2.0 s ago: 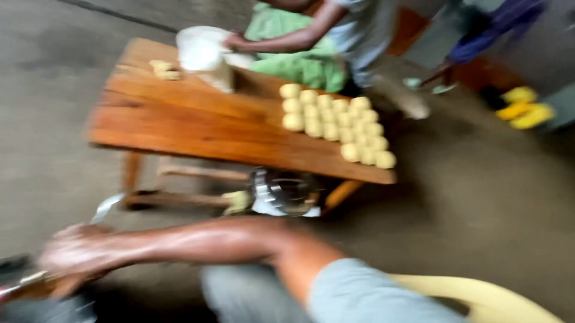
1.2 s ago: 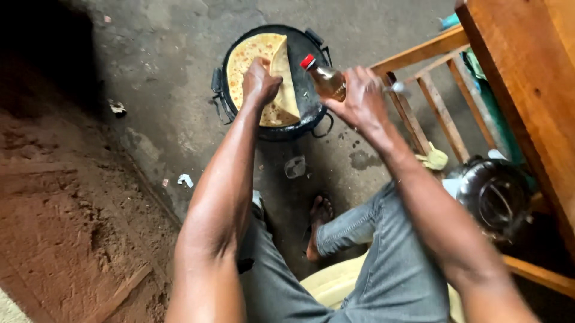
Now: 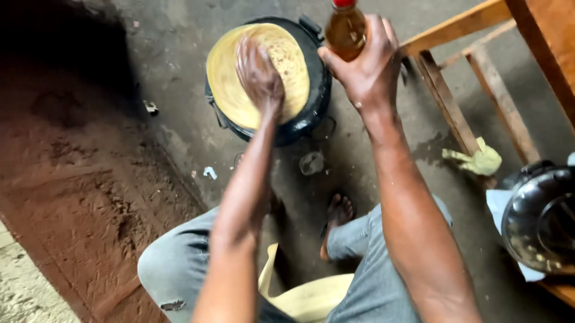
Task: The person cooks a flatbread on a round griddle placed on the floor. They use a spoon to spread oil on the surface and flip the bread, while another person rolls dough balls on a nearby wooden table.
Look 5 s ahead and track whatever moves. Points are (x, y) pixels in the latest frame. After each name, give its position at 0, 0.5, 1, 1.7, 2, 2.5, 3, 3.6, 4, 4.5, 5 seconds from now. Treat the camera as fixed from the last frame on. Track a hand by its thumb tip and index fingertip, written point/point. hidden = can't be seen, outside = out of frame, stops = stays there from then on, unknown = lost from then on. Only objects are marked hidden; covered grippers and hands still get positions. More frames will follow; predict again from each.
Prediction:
oil bottle with red cap: (345, 30) (343, 44) (350, 109) (355, 145) (356, 140) stops
metal spoon: hidden hidden hidden hidden (371, 42) (371, 30) (356, 33) (347, 40) (336, 47) (332, 59) (324, 69)
round flatbread: (258, 76) (258, 88) (271, 74) (271, 74) (271, 74) (259, 61) (256, 76) (263, 74) (268, 81) (276, 81) (271, 87)
left hand: (267, 55)/(260, 41) (263, 59)/(255, 48) (346, 95)/(345, 88) (362, 162)/(339, 141) (331, 151)/(321, 132) (290, 64)/(275, 36) (274, 52)/(255, 36) (291, 66)/(278, 49) (279, 56)/(255, 47) (279, 51)/(279, 57) (289, 64)/(286, 72)
right hand: (322, 52)/(355, 36) (321, 58)/(351, 30) (356, 46)/(355, 48) (403, 12)/(384, 21) outside/(370, 21) outside/(366, 25) (388, 10)/(362, 27) (375, 14)/(352, 32) (364, 25)/(343, 40) (353, 31)/(335, 51) (333, 51)/(324, 62)

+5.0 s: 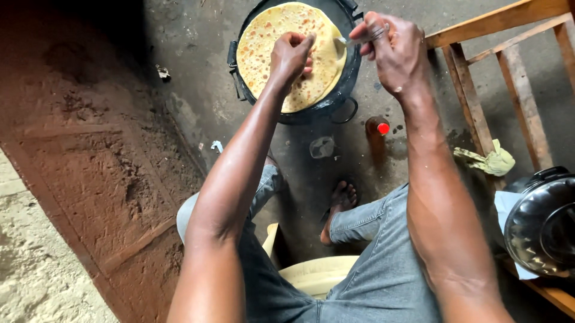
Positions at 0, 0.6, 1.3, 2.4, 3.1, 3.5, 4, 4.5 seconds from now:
metal spoon: (356, 39) (358, 45) (353, 29) (357, 19) (364, 3) (376, 12) (371, 4) (371, 9)
round flatbread: (290, 57) (291, 60) (210, 80) (278, 45) (272, 50) (277, 57) (285, 55) (275, 53)
left hand: (312, 33)/(308, 42) (305, 49)/(300, 39) (183, 75)/(158, 63) (256, 80)/(239, 66) (284, 52)/(266, 20) (288, 33)/(269, 18) (312, 42)/(297, 20) (314, 50)/(301, 22)
right hand: (372, 16)/(356, 32) (375, 19)/(359, 36) (372, 12)/(363, 17) (375, 2)/(364, 8) outside outside outside outside/(381, 12)

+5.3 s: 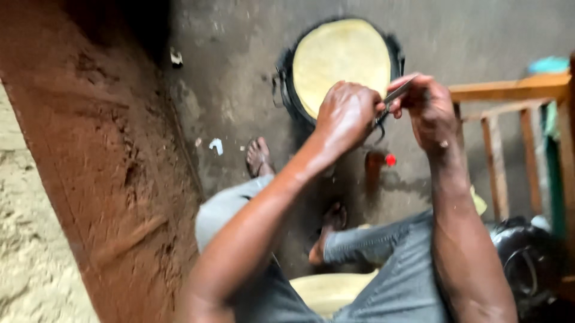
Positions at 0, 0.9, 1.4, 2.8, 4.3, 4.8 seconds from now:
metal spoon: (392, 96) hidden hidden hidden (372, 93) (416, 75)
round flatbread: (341, 65) (337, 88) (333, 94) (303, 100) (310, 82) (291, 80)
left hand: (389, 102)/(379, 108) (489, 106)/(495, 105) unknown
right hand: (413, 77)/(390, 84) (318, 86)/(341, 59) (309, 98)/(320, 65) (359, 103)/(363, 93) (391, 90)/(372, 88) (448, 74)/(417, 72)

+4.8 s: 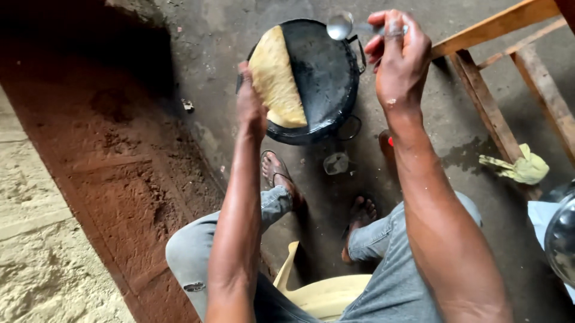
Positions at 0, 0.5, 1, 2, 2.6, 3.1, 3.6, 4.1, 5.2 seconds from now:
metal spoon: (367, 28) (370, 21) (353, 45) hidden (403, 54) (392, 59) (362, 77) (361, 82) (367, 83)
round flatbread: (277, 77) (285, 63) (272, 72) hidden hidden hidden hidden (330, 83) hidden
round flatbread: hidden hidden hidden (289, 83) (308, 88) (308, 88) (305, 86) (299, 81) (307, 70)
left hand: (248, 70)/(268, 62) (311, 64)/(305, 39) (296, 50)/(279, 35) (222, 83)/(232, 71) (280, 36)/(284, 23) (284, 33)/(291, 29) (337, 56)/(321, 60) (306, 74)/(309, 63) (347, 97)/(347, 86)
right hand: (396, 13)/(371, 24) (401, 7)/(375, 17) (369, 29)/(354, 38) (291, 118)/(285, 116) (425, 44)/(409, 48) (408, 49)/(396, 53) (377, 65)/(363, 72) (368, 69)/(355, 76) (394, 67)/(376, 73)

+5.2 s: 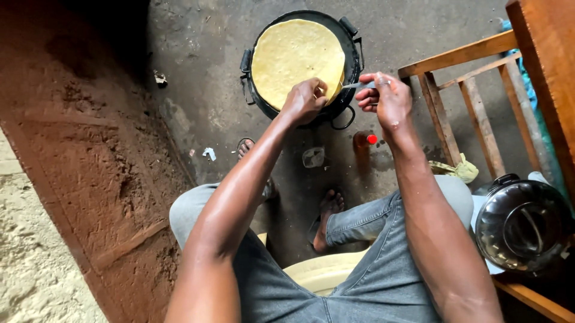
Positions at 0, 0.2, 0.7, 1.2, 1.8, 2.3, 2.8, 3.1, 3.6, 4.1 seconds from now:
oil bottle with red cap: (364, 140) (364, 140) (364, 140) (364, 140) (362, 145) (382, 118) (372, 79) (363, 86) (359, 60) (375, 54)
metal spoon: (354, 86) (355, 86) (363, 78) (447, 103) hidden hidden (443, 77) hidden hidden hidden
round flatbread: (297, 64) (298, 64) (301, 66) (281, 70) (284, 81) (281, 84) (293, 83) (292, 84) (293, 88) (284, 88)
left hand: (326, 99)/(326, 89) (327, 100)/(328, 88) (313, 64)/(310, 60) (296, 73)/(290, 70) (306, 74)/(301, 70) (305, 78)/(302, 75) (306, 76)/(293, 65) (307, 76)/(296, 62) (307, 78)/(293, 54) (317, 82)/(301, 57)
right hand: (380, 75)/(363, 78) (380, 75)/(363, 78) (379, 75)/(362, 75) (448, 95)/(440, 99) (356, 155)/(362, 137) (371, 126)/(385, 116) (375, 96)/(401, 74) (360, 102)/(385, 86) (337, 69)/(365, 53) (347, 65)/(380, 50)

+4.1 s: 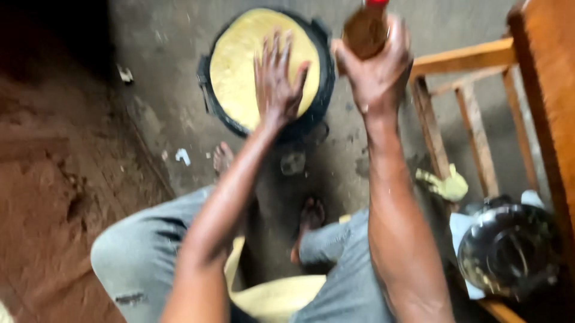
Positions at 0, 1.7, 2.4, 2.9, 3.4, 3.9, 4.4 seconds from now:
oil bottle with red cap: (367, 30) hidden (383, 146) (364, 170) (362, 141) stops
metal spoon: hidden hidden hidden (386, 197) (393, 199) (399, 201) (396, 194)
round flatbread: (264, 69) (273, 97) stops
left hand: (305, 62)/(286, 32) (238, 57)/(218, 30) (110, 95)/(90, 52) (251, 19)/(253, 13) (229, 62)/(229, 70) (232, 78)/(227, 83) (230, 80)/(228, 81)

